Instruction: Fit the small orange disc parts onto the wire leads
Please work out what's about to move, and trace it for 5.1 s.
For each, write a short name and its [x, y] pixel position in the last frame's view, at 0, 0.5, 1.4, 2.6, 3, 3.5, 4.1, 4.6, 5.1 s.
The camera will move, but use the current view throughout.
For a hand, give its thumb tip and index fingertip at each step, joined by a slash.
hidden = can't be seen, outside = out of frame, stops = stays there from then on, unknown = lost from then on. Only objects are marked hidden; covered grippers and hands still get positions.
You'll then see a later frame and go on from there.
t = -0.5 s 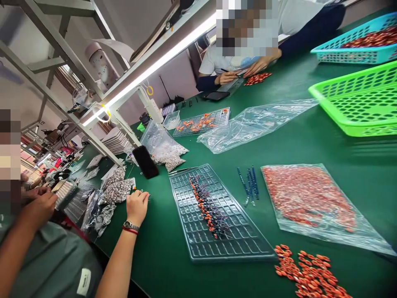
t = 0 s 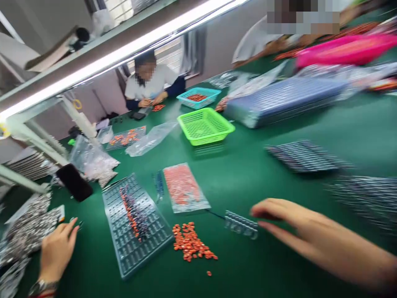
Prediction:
strip of dark wire leads: [241, 224] [244, 219] [259, 225] [235, 247] [243, 249] [249, 255] [250, 253] [250, 260] [203, 243]
pile of small orange discs: [190, 243] [190, 243] [190, 243] [190, 243] [194, 240] [197, 238] [203, 240] [197, 242] [189, 246]
left hand: [77, 225]/[79, 219] [114, 220]/[118, 212] [254, 230]/[248, 237] [237, 247]/[233, 256] [207, 282]/[210, 278] [212, 262]/[210, 264] [210, 246]/[214, 248] [187, 272]/[195, 256] outside/[190, 250]
right hand: [261, 218]/[261, 224] [251, 224]/[238, 212] [258, 220]/[246, 198] [260, 265]/[243, 266] [225, 235]/[239, 249] [227, 240]/[245, 254] [231, 239]/[245, 252] [238, 262]/[243, 275] [189, 241]/[184, 246]

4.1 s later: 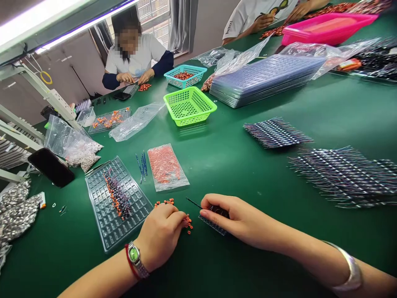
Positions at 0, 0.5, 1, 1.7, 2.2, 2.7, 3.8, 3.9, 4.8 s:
strip of dark wire leads: [214, 220] [213, 226] [175, 217] [191, 216] [217, 223] [301, 193] [274, 196] [263, 211] [227, 237]
pile of small orange discs: [176, 215] [169, 217] [162, 223] [177, 228] [187, 221] [198, 213] [191, 215] [190, 215] [185, 218]
left hand: [182, 219]/[186, 220] [161, 244]/[168, 229] [177, 269]/[164, 225] [187, 273]/[167, 223] [197, 269]/[179, 215] [209, 249]/[193, 201] [199, 262]/[190, 213] [196, 270]/[188, 220] [173, 252]/[176, 232]
right hand: [199, 211]/[210, 221] [203, 229]/[207, 240] [163, 218]/[159, 223] [181, 219]/[185, 228] [198, 214]/[202, 220] [286, 171]/[282, 182] [260, 178]/[268, 190] [242, 199]/[244, 207] [216, 236]/[204, 238]

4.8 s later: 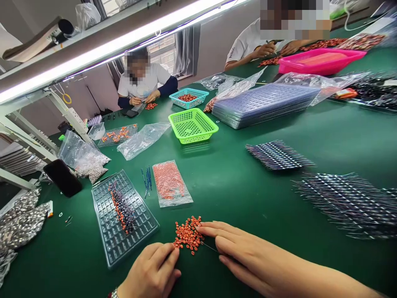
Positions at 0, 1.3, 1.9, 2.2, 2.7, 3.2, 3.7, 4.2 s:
strip of dark wire leads: [233, 260] [243, 235] [239, 230] [239, 229] [237, 224] stops
pile of small orange discs: [189, 234] [196, 233] [196, 237] hidden hidden hidden hidden hidden
left hand: [177, 271]/[180, 251] [199, 214]/[197, 216] [205, 224]/[207, 224] [205, 220]/[204, 219] [203, 224]/[207, 223] [205, 223]/[208, 226] [206, 228]/[209, 229] [206, 228]/[210, 230]
right hand: [221, 258]/[210, 259] [228, 215]/[226, 226] [226, 217]/[237, 228] [227, 216]/[237, 228] [227, 217]/[233, 227] stops

